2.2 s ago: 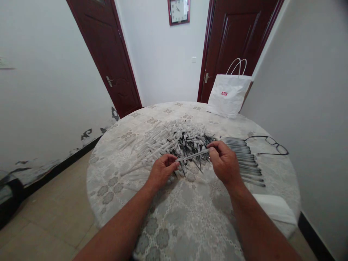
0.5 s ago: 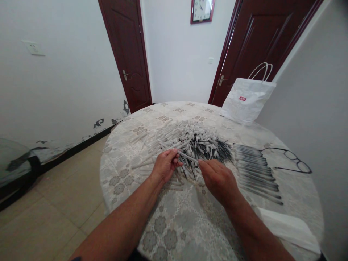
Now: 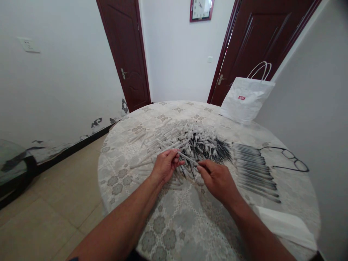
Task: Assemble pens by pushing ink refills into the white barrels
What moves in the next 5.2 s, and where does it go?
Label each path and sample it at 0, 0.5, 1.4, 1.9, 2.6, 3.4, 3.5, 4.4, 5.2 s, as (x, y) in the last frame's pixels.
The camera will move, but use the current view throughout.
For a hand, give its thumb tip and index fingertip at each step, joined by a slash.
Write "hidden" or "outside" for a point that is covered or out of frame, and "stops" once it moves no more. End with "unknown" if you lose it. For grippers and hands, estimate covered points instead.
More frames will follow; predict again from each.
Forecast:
white pen with black refill: (189, 159) (191, 159) (253, 173) (249, 173) hidden hidden hidden hidden hidden
black ink refill: hidden hidden hidden hidden (191, 166) (191, 169) (191, 170) (195, 166) (201, 165)
left hand: (178, 150)/(180, 152) (182, 151)/(184, 152) (193, 162)/(192, 162) (193, 162)/(192, 162) (185, 156)/(186, 157) (184, 157)/(187, 157) (184, 158)/(187, 157) (185, 159)/(189, 159) (194, 168)/(196, 165)
right hand: (199, 168)/(196, 168) (199, 166)/(197, 167) (264, 178)/(258, 176) (258, 178)/(252, 173) (199, 172)/(198, 170) (193, 176)/(197, 178) (194, 178)/(198, 178) (202, 174)/(204, 175) (212, 165)/(213, 164)

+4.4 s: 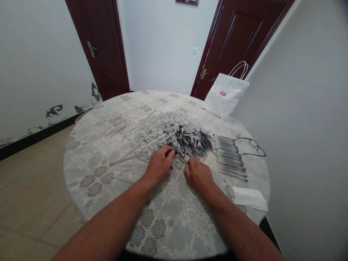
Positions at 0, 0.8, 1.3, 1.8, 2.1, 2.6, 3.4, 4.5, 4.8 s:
black ink refill: (183, 158) (190, 157) (193, 158) (201, 147) (197, 144) (187, 150) (184, 150) (195, 149) (198, 148)
left hand: (173, 152)/(176, 152) (181, 160)/(184, 158) (184, 164)/(184, 166) (176, 152)/(177, 154) (174, 150)/(176, 152) (173, 150)/(176, 152) (173, 150)/(176, 152) (176, 166)/(177, 167) (179, 167)/(178, 169)
right hand: (188, 165)/(189, 166) (199, 157)/(199, 156) (190, 161)/(189, 159) (203, 149)/(200, 155) (196, 147)/(196, 152) (187, 153)/(185, 151) (182, 151)/(186, 152) (193, 150)/(192, 149) (195, 149)/(192, 150)

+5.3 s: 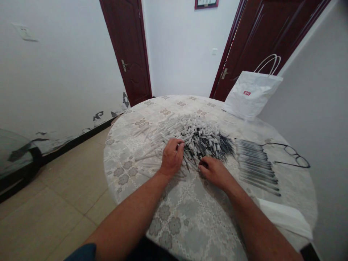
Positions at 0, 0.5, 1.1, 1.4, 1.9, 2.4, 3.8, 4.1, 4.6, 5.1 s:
black ink refill: (203, 164) (208, 160) (205, 152) (206, 151) (201, 151) (201, 151) hidden hidden hidden hidden
white pen barrel: hidden (172, 144) (188, 149) (184, 143) (185, 144) (185, 144) (192, 153) (199, 160) (188, 145) (190, 145)
left hand: (182, 145)/(184, 145) (180, 143)/(182, 144) (189, 145)/(190, 147) (181, 139)/(181, 143) (183, 140)/(183, 143) (183, 140)/(183, 144) (195, 151)/(194, 153) (202, 160)/(201, 160) (182, 143)/(184, 145) (185, 144)/(186, 145)
right hand: (201, 166)/(202, 169) (206, 162)/(206, 162) (203, 155)/(202, 155) (208, 154)/(203, 152) (205, 157)/(199, 151) (205, 157)/(200, 153) (210, 152)/(205, 151) (224, 147)/(211, 147) (206, 158)/(203, 158) (201, 159)/(203, 160)

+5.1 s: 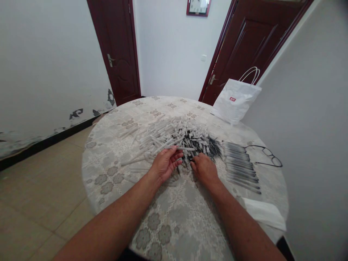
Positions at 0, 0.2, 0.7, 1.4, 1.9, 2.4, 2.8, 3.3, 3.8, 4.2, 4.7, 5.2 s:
white pen barrel: (181, 149) (182, 149) (182, 149) (185, 151) (185, 151) stops
right hand: (192, 162)/(194, 163) (192, 162)/(194, 163) (197, 156)/(196, 156) (200, 153)/(198, 152) (200, 153)/(197, 152) (197, 156)/(196, 154) (199, 156)/(197, 165) (199, 159)/(198, 165) (200, 160)/(198, 162) (202, 158)/(197, 161) (200, 157)/(198, 167) (200, 158)/(198, 162)

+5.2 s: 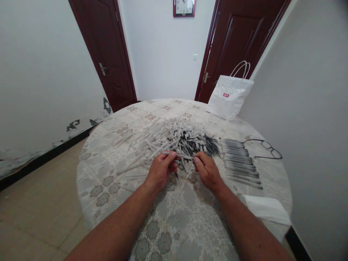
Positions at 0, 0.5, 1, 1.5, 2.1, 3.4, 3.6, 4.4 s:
white pen barrel: (182, 156) (181, 155) (182, 156) (182, 156) (183, 156) (211, 137) (211, 135) (191, 149)
left hand: (176, 153)/(177, 155) (176, 153)/(177, 155) (177, 154)/(178, 157) (177, 154)/(178, 156) (179, 154)/(179, 156) (195, 172)/(197, 169) (194, 172)/(194, 172) (178, 152)/(175, 149)
right hand: (195, 159)/(194, 164) (195, 160)/(194, 160) (196, 158)/(196, 167) (195, 157)/(195, 166) (193, 161)/(190, 161) (220, 143)/(216, 142) (219, 144)/(216, 141) (204, 153)/(200, 152)

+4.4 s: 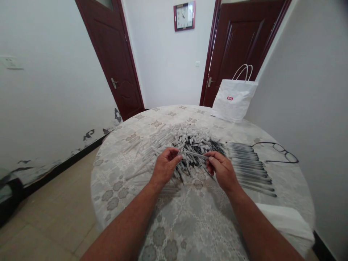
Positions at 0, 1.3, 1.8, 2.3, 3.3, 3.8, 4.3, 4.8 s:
white pen barrel: (195, 154) (194, 156) (192, 157) (185, 157) (190, 161) (236, 165) (248, 173) (246, 168)
left hand: (183, 157)/(179, 154) (181, 154)/(181, 151) (181, 155)/(182, 152) (176, 150)/(175, 150) (183, 154)/(183, 155) (191, 161)/(189, 164) (191, 160)/(188, 163) (189, 158)/(187, 162)
right hand: (209, 158)/(204, 157) (208, 158)/(203, 157) (206, 159)/(201, 158) (196, 167)/(193, 163) (195, 167)/(193, 168) (245, 169)/(238, 168) (260, 178)/(252, 176) (258, 173)/(251, 170)

